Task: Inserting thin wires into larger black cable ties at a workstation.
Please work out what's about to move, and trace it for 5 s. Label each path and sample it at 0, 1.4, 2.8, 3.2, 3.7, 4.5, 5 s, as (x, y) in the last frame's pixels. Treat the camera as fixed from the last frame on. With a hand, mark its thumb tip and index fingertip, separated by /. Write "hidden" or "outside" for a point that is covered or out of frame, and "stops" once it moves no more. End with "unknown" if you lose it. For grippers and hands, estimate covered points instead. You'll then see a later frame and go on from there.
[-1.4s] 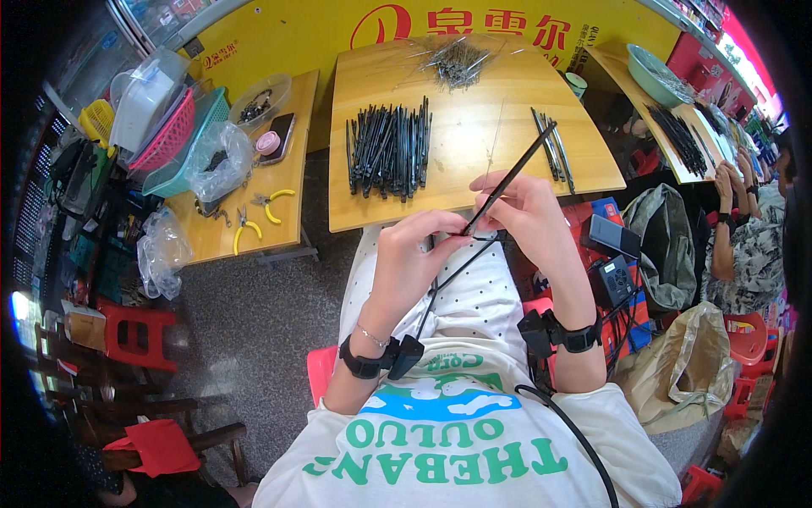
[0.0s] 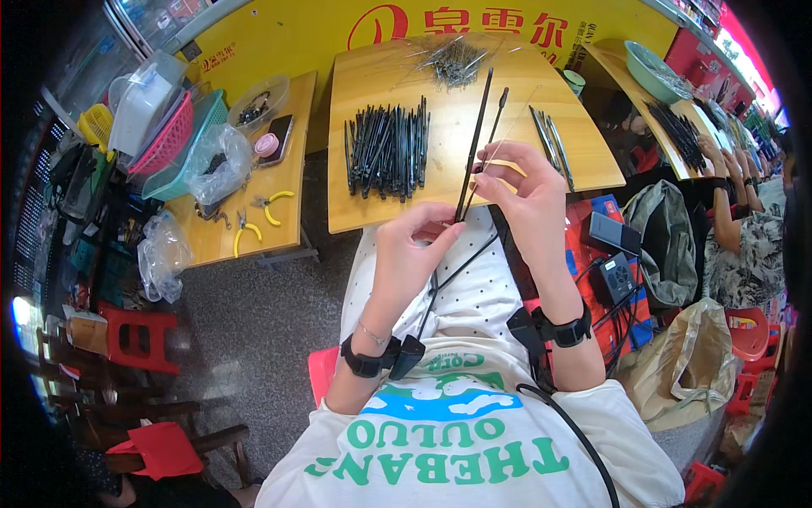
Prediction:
black hinged cable tie: (480, 145) (557, 134) hidden hidden hidden (568, 150) (568, 150)
black hinged cable tie: hidden hidden (431, 149) (414, 149) (415, 120) (428, 129) (442, 142)
thin metal wire: hidden hidden hidden (449, 29) (462, 96) (477, 115) (506, 106)
left hand: (459, 227)/(452, 215) (445, 221)/(435, 202) (404, 181)/(402, 173) (397, 184)/(391, 180) (396, 181)/(389, 174) (435, 207)/(418, 193) (444, 220)/(433, 208)
right hand: (479, 182)/(487, 152) (572, 123)/(575, 113) (458, 74)/(453, 70) (462, 17)/(461, 16) (471, 39)/(466, 35) (497, 158)/(486, 153) (462, 190)/(456, 186)

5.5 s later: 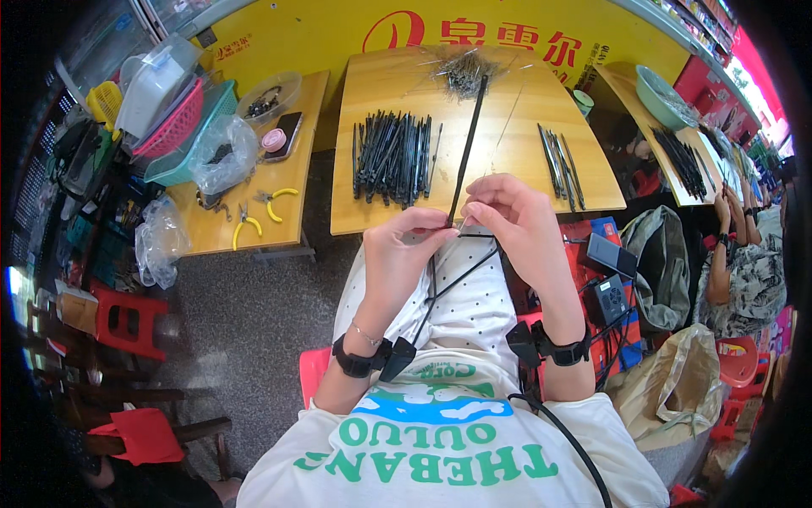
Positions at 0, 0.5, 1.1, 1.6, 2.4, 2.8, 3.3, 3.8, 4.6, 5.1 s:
black hinged cable tie: (467, 152) (489, 166) (505, 181) (402, 134) (463, 156) (472, 154) (482, 157) (497, 164) (493, 162) (598, 140)
thin metal wire: (502, 133) (491, 143) (487, 156) (495, 156) (483, 125) (502, 149) (528, 145) (529, 153) (520, 147) hidden
left hand: (451, 232)/(443, 220) (456, 239)/(450, 224) (458, 240)/(453, 226) (431, 213)/(416, 201) (457, 228)/(450, 219) (448, 222)/(445, 216) (445, 221)/(439, 217) (448, 222)/(444, 218) (455, 228)/(449, 224) (449, 222)/(440, 197)
right hand: (475, 208)/(471, 196) (473, 210)/(467, 199) (474, 207)/(470, 198) (465, 200)/(468, 194) (470, 193)/(479, 167) (474, 197)/(486, 179) (499, 176)/(491, 179) (498, 177)/(491, 176) (492, 177)/(486, 173) (602, 152)/(603, 154)

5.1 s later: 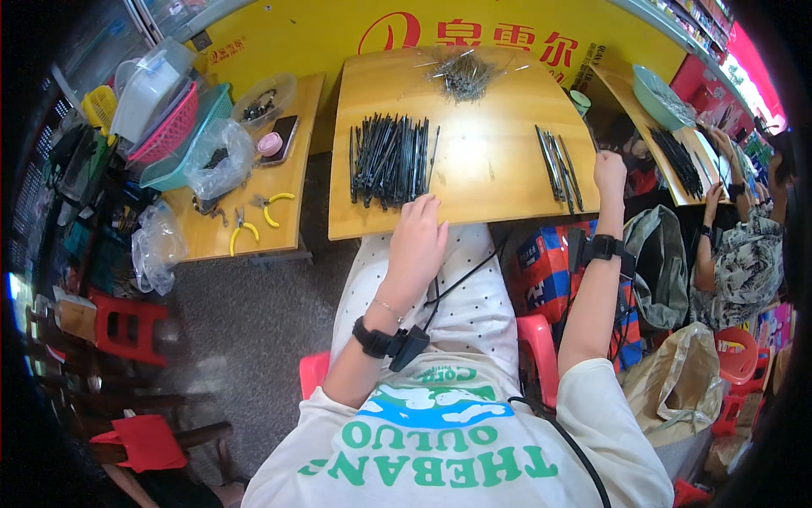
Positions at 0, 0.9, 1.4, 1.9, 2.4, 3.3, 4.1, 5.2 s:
black hinged cable tie: hidden (440, 163) (426, 144) (425, 137) (420, 139) (452, 139) (495, 154) (476, 153)
thin metal wire: hidden hidden hidden hidden (497, 76) (531, 106) (513, 142) (510, 155)
left hand: (446, 226)/(436, 201) (421, 202)/(418, 179) (411, 198)/(403, 177) (410, 196)/(402, 174) (410, 197)/(402, 175) (455, 218)/(446, 193) (477, 240)/(472, 215) (472, 235)/(466, 218)
right hand: (597, 152)/(598, 154) (485, 110)/(485, 103) (482, 89)/(487, 101) (488, 87)/(492, 94) (497, 81)/(495, 83) (508, 166)/(505, 159) (492, 208)/(486, 202) (486, 199)/(481, 196)

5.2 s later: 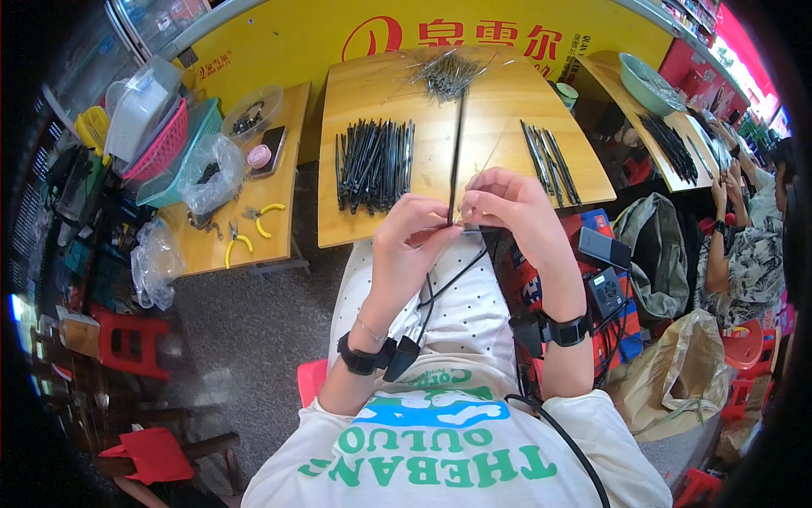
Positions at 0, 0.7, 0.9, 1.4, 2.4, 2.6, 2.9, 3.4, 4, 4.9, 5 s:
black hinged cable tie: (457, 152) (485, 173) (494, 163) (418, 151) (457, 153) (468, 150) (474, 154) (475, 155) (588, 140) hidden hidden
thin metal wire: (491, 152) (500, 141) (501, 136) (485, 156) (500, 146) (500, 132) (505, 137) (505, 140) hidden hidden hidden
left hand: (458, 235)/(451, 218) (453, 222)/(440, 211) (453, 224)/(444, 217) (443, 218)/(435, 213) (443, 216)/(439, 212) (447, 219)/(443, 215) (448, 221)/(443, 216) (449, 221)/(444, 219) (446, 241)/(435, 218) (432, 214)/(418, 192) (431, 213)/(418, 192)
right hand: (470, 198)/(465, 195) (472, 194)/(474, 190) (471, 194)/(471, 185) (462, 186)/(465, 170) (480, 171)/(482, 162) (479, 173)/(483, 162) (481, 172)/(485, 161) (480, 172)/(481, 166) (587, 159)/(589, 157) (549, 143)/(561, 136) (541, 135)/(551, 124)

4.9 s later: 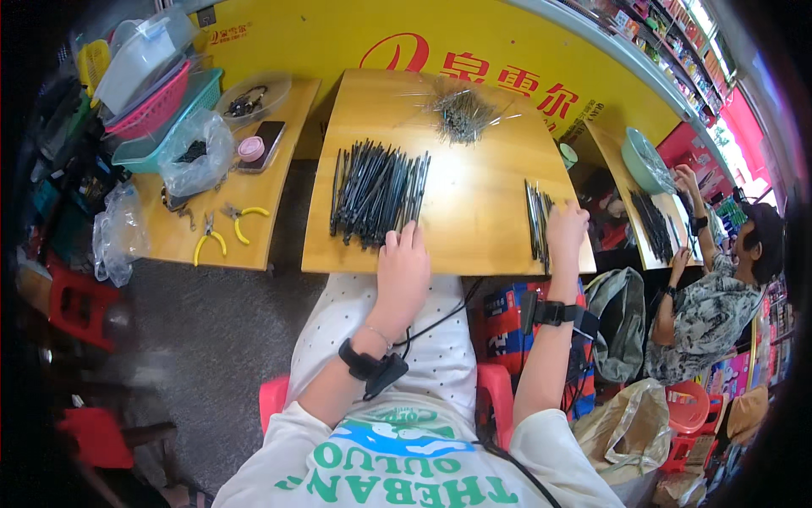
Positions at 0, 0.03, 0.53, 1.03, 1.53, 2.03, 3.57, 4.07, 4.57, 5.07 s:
black hinged cable tie: hidden hidden (431, 175) (431, 175) (437, 186) (442, 164) (415, 222) (460, 226) (477, 243) (470, 235)
thin metal wire: hidden hidden hidden (514, 119) (504, 132) (528, 178) (479, 206) (475, 217) (472, 210) (492, 207)
left hand: (425, 256)/(417, 231) (425, 255)/(417, 231) (429, 228)/(425, 210) (428, 230)/(425, 212) (427, 224)/(423, 206) (410, 220)/(398, 196) (419, 275)/(418, 263) (431, 286)/(430, 271) (437, 295)/(436, 279) (434, 292)/(433, 277)
right hand: (550, 207)/(562, 202) (545, 198)/(556, 190) (478, 147)/(487, 149) (527, 111)/(531, 115) (512, 152)/(513, 151) (512, 226)/(505, 204) (464, 263)/(458, 256) (456, 271)/(454, 261) stops

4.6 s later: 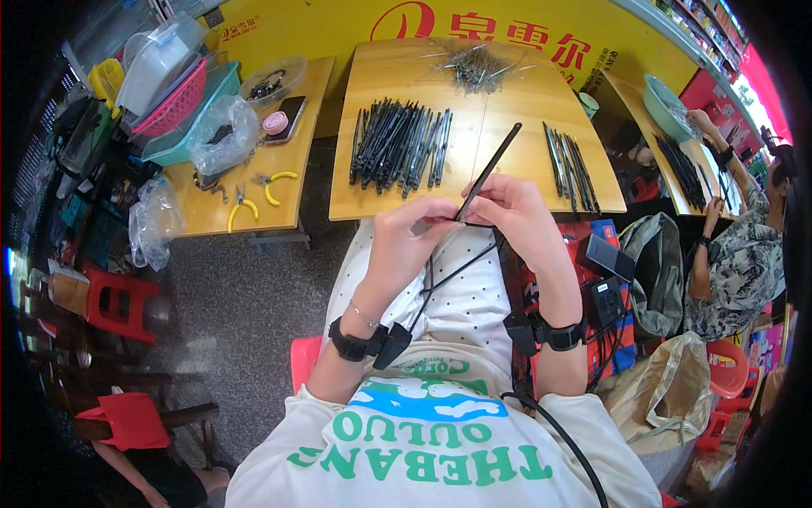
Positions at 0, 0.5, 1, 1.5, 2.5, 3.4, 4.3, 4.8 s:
black hinged cable tie: (488, 171) (481, 164) (487, 170) (430, 131) (453, 149) (478, 148) (487, 153) (609, 152)
thin metal wire: (480, 140) (499, 135) (494, 143) (510, 174) (512, 130) (522, 133) (505, 133) hidden
left hand: (456, 227)/(453, 210) (453, 225)/(450, 209) (454, 226)/(451, 210) (444, 206)/(432, 194) (448, 206)/(444, 202) (455, 213)/(451, 208) (463, 222)/(459, 214) (459, 210)/(450, 183)
right hand: (470, 201)/(465, 198) (473, 201)/(470, 194) (474, 201)/(470, 195) (470, 195)/(476, 187) (469, 183)/(479, 168) (493, 170)/(495, 173) (485, 173)/(481, 167) (616, 170)/(614, 162)

